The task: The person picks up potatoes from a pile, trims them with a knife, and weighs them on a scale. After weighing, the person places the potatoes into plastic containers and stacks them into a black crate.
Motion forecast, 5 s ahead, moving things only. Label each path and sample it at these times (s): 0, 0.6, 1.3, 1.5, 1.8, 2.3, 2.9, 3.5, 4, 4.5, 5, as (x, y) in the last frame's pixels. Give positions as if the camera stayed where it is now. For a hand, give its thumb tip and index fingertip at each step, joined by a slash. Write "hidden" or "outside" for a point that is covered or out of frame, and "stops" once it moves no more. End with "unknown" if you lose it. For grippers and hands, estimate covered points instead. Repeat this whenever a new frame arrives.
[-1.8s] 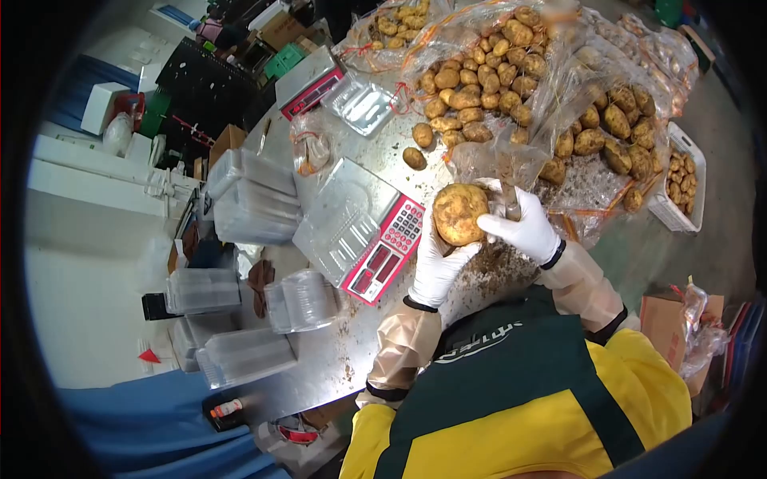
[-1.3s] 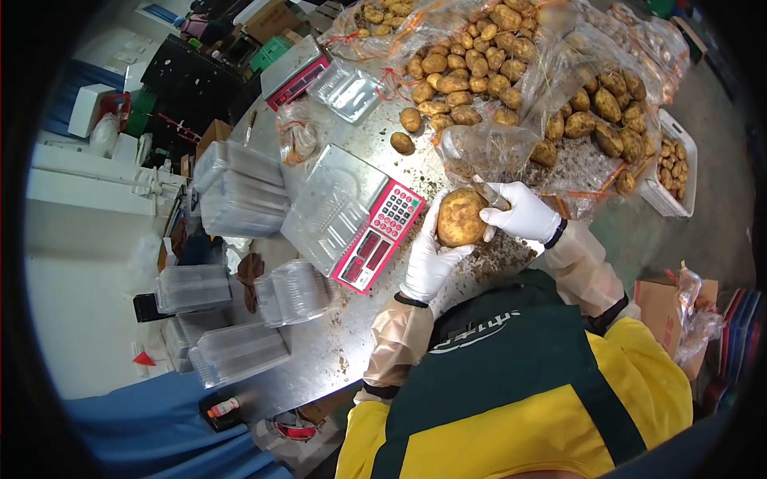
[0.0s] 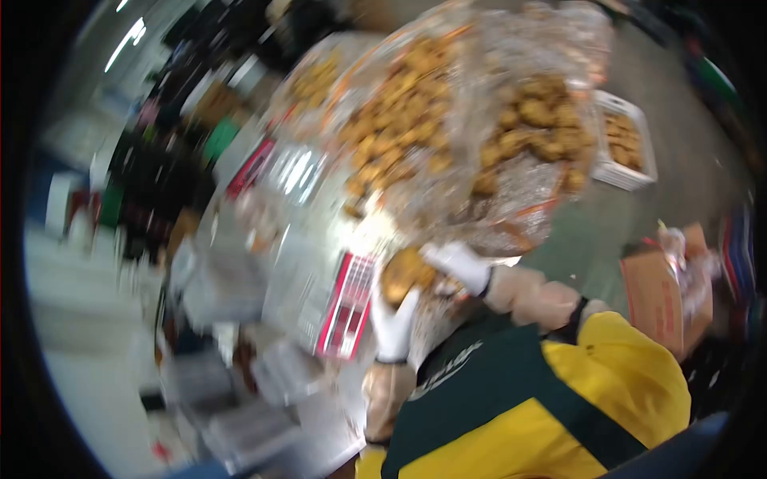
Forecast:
curved metal knife: (471, 232) (529, 226) (556, 225) (546, 234) (519, 250) (478, 249) (425, 248) (378, 271) (345, 259) (351, 283) (368, 276)
large yellow potato: (407, 275) (488, 246) (505, 254) (497, 260) (479, 276) (455, 278) (413, 290) (380, 309) (346, 317) (345, 303) (358, 293)
left hand: (413, 288)/(386, 264) (488, 251)/(480, 225) (507, 265)/(504, 238) (495, 271)/(493, 242) (486, 287)/(486, 257) (438, 276)/(447, 261) (419, 308)/(393, 280) (383, 311)/(359, 295) (308, 325)/(323, 300) (311, 307)/(343, 284) (324, 290)/(348, 272)
right hand: (427, 253)/(427, 272) (518, 234)/(512, 256) (545, 244)/(529, 258) (537, 248)/(525, 265) (504, 261)/(497, 273) (481, 283)/(478, 272) (434, 285)/(430, 279) (392, 296)/(374, 290) (362, 289)/(363, 286) (365, 294)/(365, 290) (381, 291)/(380, 286)

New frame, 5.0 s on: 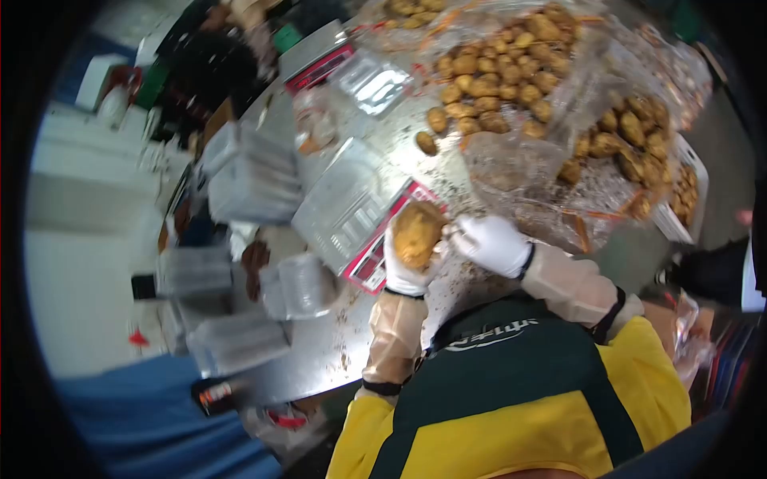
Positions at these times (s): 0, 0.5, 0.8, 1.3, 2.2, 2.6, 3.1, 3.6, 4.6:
curved metal knife: (446, 222) (558, 184) hidden hidden (596, 170) (540, 165) (526, 180) (511, 195) (503, 203)
large yellow potato: (417, 234) (334, 223) (333, 229) stops
large dirt-speckled potato: (639, 206) (639, 206) (641, 205) (640, 210) (552, 200) (503, 204) (481, 202) (484, 204) (467, 218)
left hand: (385, 220)/(418, 208) (342, 210)/(321, 195) (338, 221)/(320, 204) (328, 212)/(314, 200) (519, 215)/(504, 165) (514, 199)/(509, 174) (461, 191)/(478, 187) (462, 187)/(483, 182) (446, 198)/(461, 190)
right hand: (455, 243)/(454, 236) (555, 201)/(553, 202) (633, 199)/(636, 196) (640, 203)/(646, 202) (582, 197)/(579, 201) (539, 191)/(531, 203) (515, 230)/(512, 207) (521, 207)/(520, 199) (519, 219)/(524, 215)

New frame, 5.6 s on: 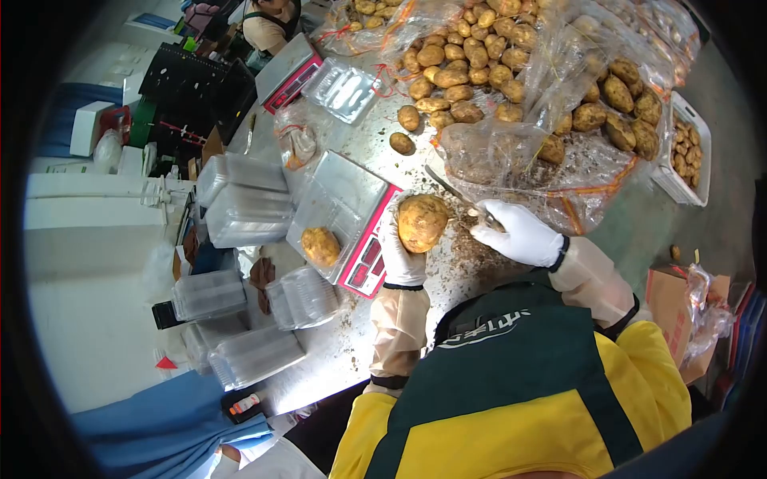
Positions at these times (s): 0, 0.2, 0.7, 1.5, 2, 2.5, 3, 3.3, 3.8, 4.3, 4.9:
curved metal knife: (459, 198) (453, 208) (443, 213) (449, 229) (445, 243) (417, 217) (412, 218) (430, 182) (442, 174) (439, 176) (420, 196)
large dirt-speckled potato: (422, 223) (408, 223) (397, 226) (400, 235) (392, 228) (410, 229) (418, 231) (413, 230) (424, 233) (431, 229) (340, 224)
left hand: (388, 212)/(403, 197) (373, 213)/(387, 198) (358, 218)/(373, 201) (366, 218)/(385, 209) (356, 218)/(368, 208) (372, 218)/(387, 204) (380, 219)/(393, 209) (377, 221)/(390, 209) (390, 220)/(400, 210) (421, 232)/(415, 205) (320, 239)/(302, 229)
right hand: (478, 229)/(476, 212) (481, 237)/(476, 232) (473, 244)/(469, 229) (477, 248)/(484, 243) (472, 266)/(466, 278) (452, 236)/(441, 208) (462, 227)/(433, 203) (447, 221)/(439, 209) (439, 209)/(439, 207) (444, 209)/(441, 205) (427, 217)/(422, 218)

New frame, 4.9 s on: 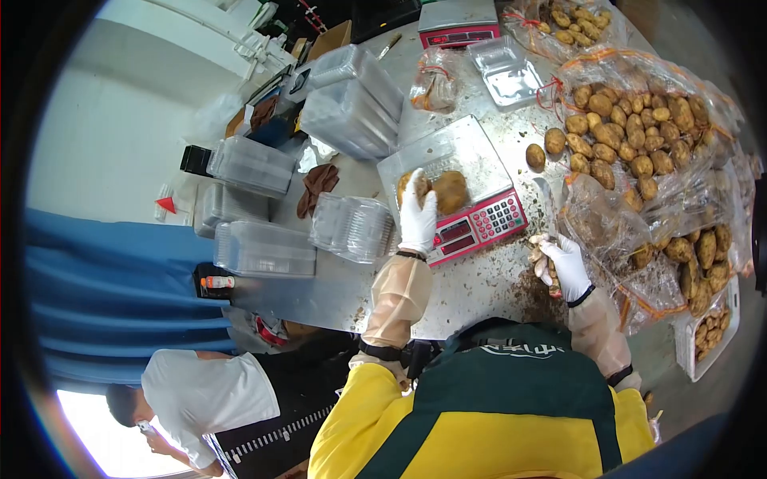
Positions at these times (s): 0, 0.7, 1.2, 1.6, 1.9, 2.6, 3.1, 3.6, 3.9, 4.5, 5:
curved metal knife: (548, 222) (527, 212) (508, 147) (467, 115) (481, 177) (392, 286) (419, 258) (405, 291) (433, 292) (572, 330) (630, 361)
large yellow potato: (411, 189) (424, 201) (424, 201) (424, 201) (426, 199) (356, 265) (410, 461) (440, 433) hidden hidden hidden
large dirt-speckled potato: (449, 192) (449, 192) (449, 192) (449, 192) (455, 189) (385, 282) (425, 457) (458, 427) hidden hidden hidden
clear plastic clamshell container: (435, 176) (438, 178) (434, 178) (434, 181) (438, 190) (371, 275) (420, 457) (449, 429) hidden hidden hidden
clear plastic clamshell container: hidden (349, 226) (349, 226) (349, 226) (349, 226) (349, 226) (349, 226) (349, 226) (349, 226) (356, 232) (379, 224)
left hand: (432, 193)/(419, 172) (408, 169)/(406, 169) (331, 218)/(336, 213) (386, 214)/(403, 214) (406, 221)/(407, 220) (335, 307)/(354, 286) (413, 467)/(411, 467) (443, 448)/(437, 453) (327, 347)/(314, 344) (358, 238)/(359, 234) (403, 226)/(396, 218)
right hand: (542, 243)/(536, 241) (522, 231)/(517, 232) (501, 162)/(500, 165) (460, 140)/(461, 134) (478, 199)/(479, 194) (404, 308)/(397, 300) (432, 278)/(431, 273) (414, 298)/(413, 291) (449, 310)/(447, 304) (562, 354)/(567, 348) (614, 388)/(613, 382)

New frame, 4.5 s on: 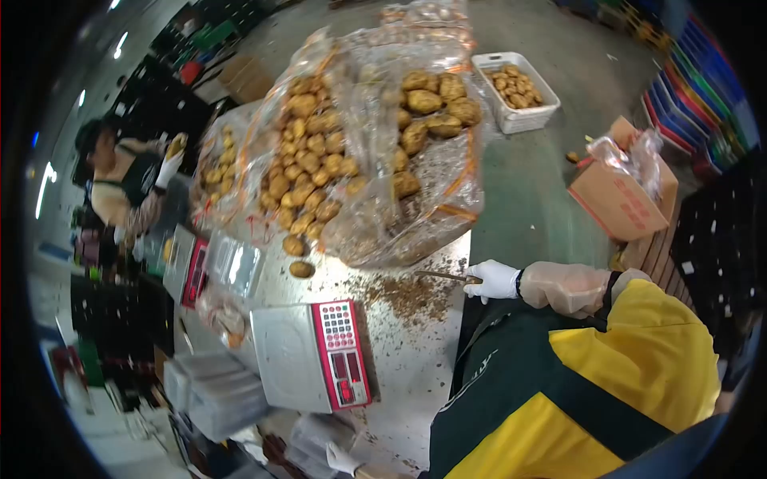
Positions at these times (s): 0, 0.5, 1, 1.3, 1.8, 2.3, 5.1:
curved metal knife: (446, 277) (496, 206) (576, 145) (571, 133) (618, 129) hidden hidden
clear plastic clamshell container: (326, 443) (308, 426) (304, 312) hidden hidden hidden hidden
smooth oval potato: (573, 157) (573, 157) (573, 157) (573, 157) (573, 157) (573, 157) (454, 67)
mottled brown potato: hidden hidden hidden (518, 102) (518, 102) (518, 102) (445, 75)
left hand: (331, 443)/(329, 441) (318, 407)/(311, 409) (324, 308)/(308, 309) (435, 99)/(423, 89) (560, 91)/(559, 86) (574, 135)/(573, 133) (442, 65)/(450, 63)
right hand: (467, 289)/(467, 281) (521, 222)/(517, 223) (583, 160)/(580, 161) (576, 141)/(574, 141) (615, 132)/(614, 133) (620, 159)/(619, 159) (558, 73)/(559, 75)

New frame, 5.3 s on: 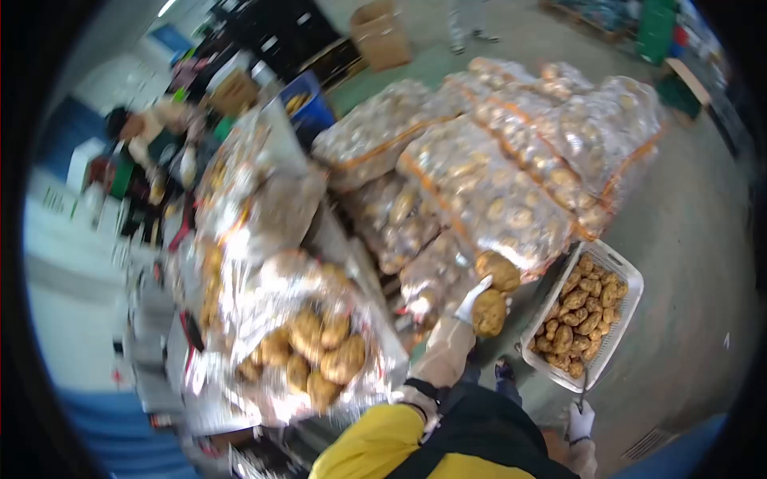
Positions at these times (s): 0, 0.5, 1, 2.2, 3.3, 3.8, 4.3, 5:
curved metal knife: (584, 390) (509, 362) (255, 435) (180, 383) (184, 367) (197, 366) (215, 344) (215, 345)
clear plastic clamshell container: hidden (178, 353) (178, 353) (178, 353) (178, 353) (169, 353) (158, 351) (158, 351)
smooth oval potato: (489, 311) (377, 457) outside (178, 392) (169, 373) (168, 368) stops
mottled brown potato: (497, 271) (371, 409) (264, 453) (208, 379) stops
left hand: (486, 279)/(501, 291) (352, 436)/(379, 430) (250, 467)/(266, 460) (169, 384)/(172, 378) (168, 367)/(164, 362) (166, 357)/(163, 353) (188, 301)/(187, 291) (170, 302)/(179, 293)
right hand: (573, 405)/(572, 404) (517, 379)/(516, 375) (265, 444)/(270, 440) (181, 396)/(186, 393) (187, 379)/(189, 378) (196, 370)/(199, 372) (211, 350)/(214, 353) (210, 354)/(214, 354)

